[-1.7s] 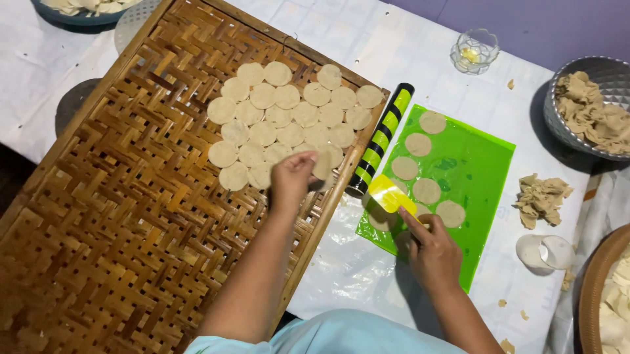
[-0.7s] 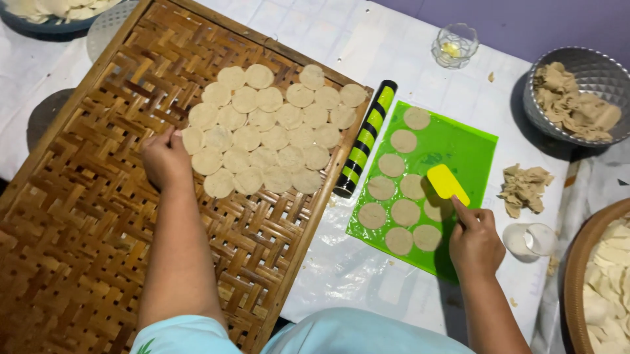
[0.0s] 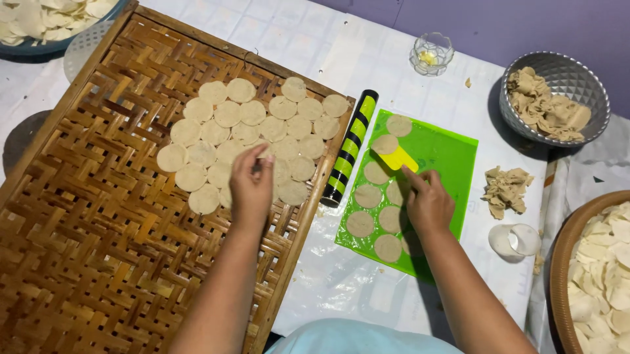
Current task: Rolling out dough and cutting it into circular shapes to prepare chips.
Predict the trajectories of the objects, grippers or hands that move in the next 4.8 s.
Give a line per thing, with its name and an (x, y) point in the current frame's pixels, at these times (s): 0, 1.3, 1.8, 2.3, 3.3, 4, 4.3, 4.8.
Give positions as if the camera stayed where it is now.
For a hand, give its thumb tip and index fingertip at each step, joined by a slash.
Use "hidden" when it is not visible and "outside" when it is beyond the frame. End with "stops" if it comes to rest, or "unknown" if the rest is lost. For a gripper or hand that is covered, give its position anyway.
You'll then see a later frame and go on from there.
yellow spatula: (398, 158) (411, 200) (433, 173) (423, 138) (373, 173) (369, 182) (399, 192) (421, 194)
round dough disc: (385, 144) (174, 132) (164, 131) stops
round dough disc: (399, 125) (399, 125) (399, 125) (405, 122) (356, 155) (328, 165) (264, 135) (183, 98)
left hand: (268, 157)/(265, 144) (157, 132)/(155, 129) (147, 133)/(140, 129) (217, 136)/(201, 118) (343, 169)/(344, 167) (318, 164)/(318, 161) (194, 114)/(197, 109) (170, 97)/(172, 98)
right hand: (417, 190)/(403, 170) (437, 240)/(424, 216) (454, 214)/(443, 190) (439, 164)/(426, 150) (376, 211)/(369, 191) (384, 230)/(372, 201) (406, 241)/(399, 213) (426, 240)/(420, 215)

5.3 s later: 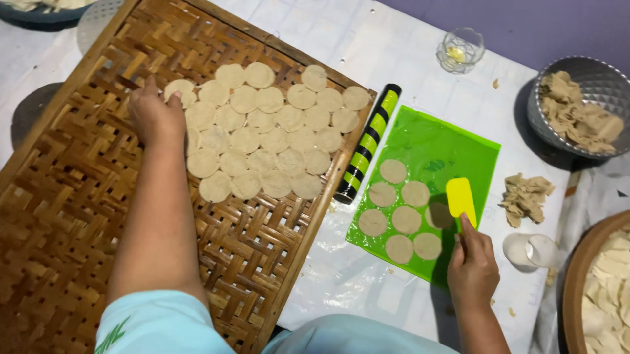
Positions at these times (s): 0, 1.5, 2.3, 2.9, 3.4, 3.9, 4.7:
yellow spatula: (461, 201) (429, 281) (435, 271) (486, 275) (467, 271) (442, 275) (453, 262)
round dough disc: (180, 93) (221, 119) stops
round dough disc: (439, 215) (415, 276) (333, 234) stops
round dough disc: (427, 246) (427, 246) (427, 246) (427, 246) (435, 248) (410, 257) (282, 208)
left hand: (174, 96)/(152, 81) (389, 258)/(390, 255) (308, 214)/(309, 209) (293, 204)/(289, 199) (387, 247)/(388, 235) (409, 261)/(409, 258) (271, 208)/(272, 204)
right hand: (461, 243)/(463, 218) (448, 315)/(433, 293) (458, 312)/(445, 290) (503, 311)/(489, 293) (480, 302)/(469, 284) (460, 313)/(446, 291) (472, 300)/(462, 280)

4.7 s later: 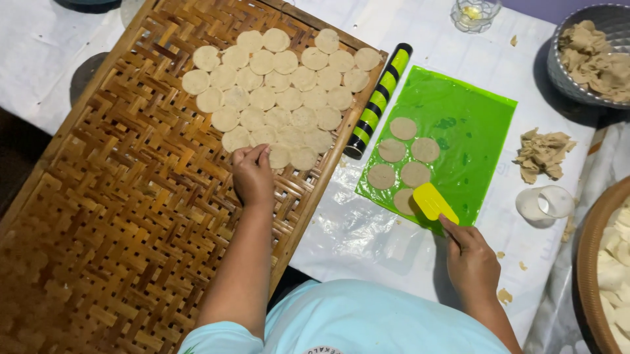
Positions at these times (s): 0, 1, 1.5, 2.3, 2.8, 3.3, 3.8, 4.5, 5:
yellow spatula: (434, 204) (420, 177) (398, 194) (425, 187) (446, 185) (409, 199) (406, 199) (442, 168) (425, 133)
round dough disc: (425, 149) (397, 161) (357, 180) (255, 155) (253, 158) stops
round dough disc: (415, 174) (415, 174) (415, 174) (415, 174) (415, 174) (385, 182) (337, 185) (326, 167) hidden
left hand: (264, 153)/(266, 150) (358, 170)/(366, 170) (351, 182)/(352, 175) (245, 148)/(245, 146) (252, 143)/(242, 127) (367, 181)/(369, 181) (331, 184)/(330, 179) (319, 155)/(311, 134) (357, 157)/(357, 141)
right hand: (450, 238)/(442, 220) (434, 206)/(423, 189) (420, 227)/(408, 209) (442, 219)/(434, 203) (458, 215)/(447, 202) (427, 228)/(412, 212) (430, 233)/(414, 219) (455, 198)/(445, 184) (434, 159)/(425, 146)

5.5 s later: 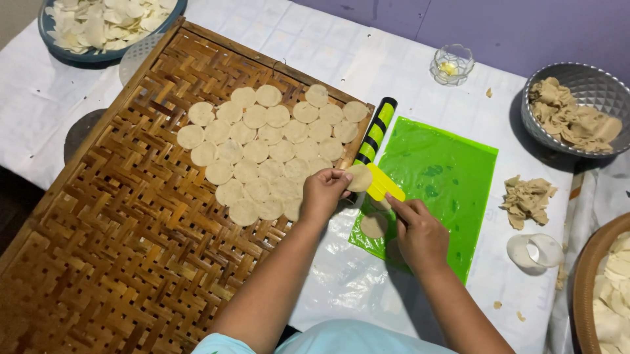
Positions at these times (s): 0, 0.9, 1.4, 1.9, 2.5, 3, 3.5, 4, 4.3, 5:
yellow spatula: (383, 184) (423, 195) (394, 196) (394, 190) (405, 188) (417, 186) (390, 209) (376, 215) (389, 199) (413, 198)
round dough disc: (358, 178) (286, 92) (275, 92) stops
round dough disc: (377, 194) (377, 194) (374, 191) (373, 185) (283, 75) (292, 78) (284, 76) stops
round dough disc: (373, 225) (373, 225) (373, 225) (373, 225) (373, 225) (373, 225) (373, 225) (356, 218) (335, 180) (273, 73)
left hand: (348, 178)/(346, 177) (273, 86)/(269, 87) (332, 129)/(329, 113) (362, 177)/(363, 176) (279, 75)/(280, 72) (281, 69)/(282, 69) (306, 116)/(302, 102) (346, 201)/(345, 199) (326, 170)/(328, 168) (264, 63)/(265, 64)
right hand: (401, 215)/(387, 199) (437, 227)/(431, 209) (408, 221)/(395, 211) (411, 225)/(398, 202) (422, 220)/(413, 202) (431, 215)/(424, 199) (415, 228)/(399, 223) (397, 243)/(383, 225) (412, 233)/(398, 212) (430, 233)/(420, 211)

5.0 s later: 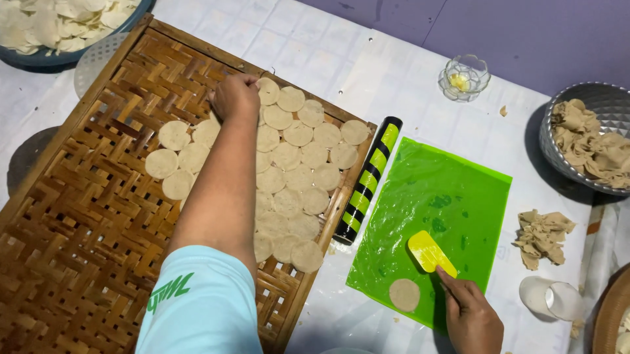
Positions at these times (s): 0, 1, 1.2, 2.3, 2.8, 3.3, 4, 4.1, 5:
yellow spatula: (431, 254) (419, 301) (414, 305) (418, 267) (423, 277) (488, 320) (476, 319) stops
clump of dough scraps: (542, 237) (542, 237) (542, 237) (542, 237) (542, 237) (542, 237) (516, 231) (511, 228) (451, 202)
round dough disc: (267, 91) (252, 95) stops
round dough disc: (405, 294) (394, 292) (389, 298) (233, 98) (223, 92) (230, 101) stops
left hand: (257, 85)/(258, 85) (333, 249)/(335, 231) (358, 285)/(359, 263) (220, 94)/(222, 94) (208, 90)/(208, 84) (309, 163)/(303, 139) (356, 233)/(351, 202) (354, 233)/(350, 200) (365, 225)/(341, 189)
right hand: (451, 297)/(440, 271) (440, 340)/(429, 324) outside/(421, 332) (432, 316)/(424, 293) (439, 324)/(430, 301) outside (517, 245)/(511, 218) (517, 236)/(513, 218) (419, 213)/(437, 191)

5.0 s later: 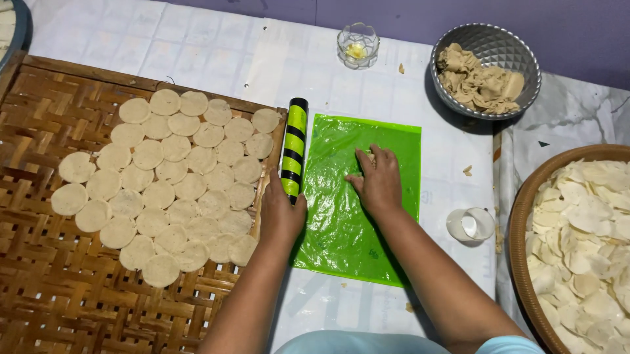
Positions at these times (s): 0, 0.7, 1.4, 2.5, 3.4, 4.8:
green and black striped rolling pin: (293, 151) (300, 156) (310, 154) (364, 169) stops
clump of dough scraps: (371, 159) (365, 171) hidden (364, 182) stops
left hand: (302, 198)/(274, 171) (306, 206)/(279, 175) (311, 203)/(285, 170) (338, 138)/(329, 150) (329, 148)/(327, 133) (337, 139)/(330, 121)
right hand: (347, 176)/(359, 152) (359, 168)/(375, 156) (340, 168)/(357, 166) (395, 149)/(403, 170) (389, 151)/(398, 135) (380, 142)/(393, 121)

